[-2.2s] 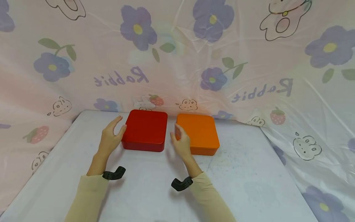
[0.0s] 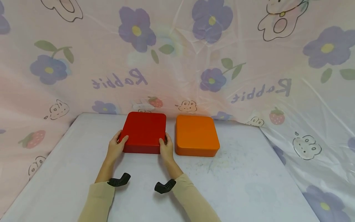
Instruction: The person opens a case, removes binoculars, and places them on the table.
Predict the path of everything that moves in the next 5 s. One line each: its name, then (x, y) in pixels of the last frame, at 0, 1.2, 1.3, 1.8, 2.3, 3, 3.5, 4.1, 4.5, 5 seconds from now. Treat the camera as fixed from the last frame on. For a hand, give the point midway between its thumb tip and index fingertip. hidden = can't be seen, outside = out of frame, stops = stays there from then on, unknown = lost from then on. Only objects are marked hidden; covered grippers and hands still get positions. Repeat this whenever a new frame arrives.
red square lid: (144, 129) (144, 128) (144, 128) (143, 125) (142, 124) (141, 126) (141, 128) (139, 132) (136, 135) (133, 138)
left hand: (124, 133) (124, 131) (124, 130) (123, 127) (120, 127) (118, 126) (118, 129) (115, 132) (111, 132) (108, 134)
right hand: (164, 136) (164, 134) (165, 133) (165, 131) (163, 131) (164, 131) (163, 133) (162, 136) (161, 138) (159, 140)

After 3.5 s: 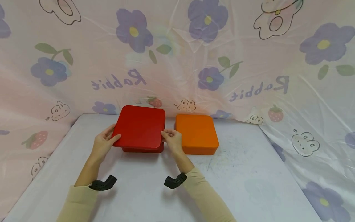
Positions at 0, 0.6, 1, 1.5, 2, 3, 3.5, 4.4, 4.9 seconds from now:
red square lid: (140, 127) (138, 131) (135, 134) (132, 138) (128, 142) (118, 153) (116, 155) (110, 162) (103, 169)
left hand: (118, 129) (114, 132) (111, 132) (108, 134) (105, 138) (95, 150) (92, 151) (85, 157) (78, 162)
right hand: (162, 132) (161, 135) (160, 137) (158, 140) (154, 144) (146, 154) (144, 156) (138, 164) (132, 172)

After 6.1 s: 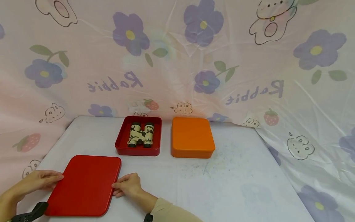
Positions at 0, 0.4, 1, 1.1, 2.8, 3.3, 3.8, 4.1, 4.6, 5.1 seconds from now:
red square lid: (84, 186) (83, 187) (79, 187) (78, 187) (75, 187) stops
left hand: (61, 177) (60, 179) (56, 180) (55, 181) (53, 183) unknown
right hand: (112, 187) (109, 188) (105, 190) (104, 190) (102, 189) (102, 188) (104, 183) (107, 180) (111, 177) (114, 172)

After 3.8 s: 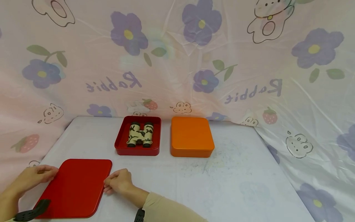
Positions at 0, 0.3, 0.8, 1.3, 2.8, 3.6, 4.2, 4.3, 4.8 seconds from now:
left hand: (56, 171) (65, 164) (73, 158) (83, 154) (109, 137) (117, 130) (126, 128) (127, 129) (131, 128)
right hand: (103, 183) (107, 180) (110, 177) (114, 172) (128, 151) (140, 139) (146, 134) (147, 133) (149, 132)

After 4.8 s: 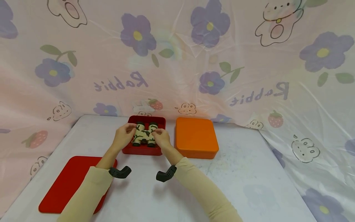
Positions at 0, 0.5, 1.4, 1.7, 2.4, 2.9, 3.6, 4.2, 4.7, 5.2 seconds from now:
camouflage binoculars: (145, 134) (145, 134) (145, 134) (145, 134) (145, 134) (145, 134) (145, 131) (145, 129) (145, 127) (145, 126)

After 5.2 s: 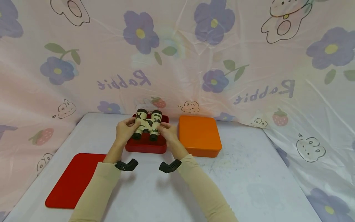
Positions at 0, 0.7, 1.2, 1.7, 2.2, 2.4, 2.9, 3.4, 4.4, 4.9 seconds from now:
camouflage binoculars: (148, 125) (147, 126) (148, 126) (148, 127) (147, 129) (147, 129) (147, 133) (145, 136) (144, 142) (144, 146)
left hand: (138, 119) (137, 120) (137, 121) (138, 122) (135, 122) (135, 122) (134, 127) (132, 129) (131, 135) (131, 139)
right hand: (159, 124) (159, 125) (160, 126) (161, 127) (160, 129) (160, 129) (160, 133) (159, 135) (158, 142) (158, 146)

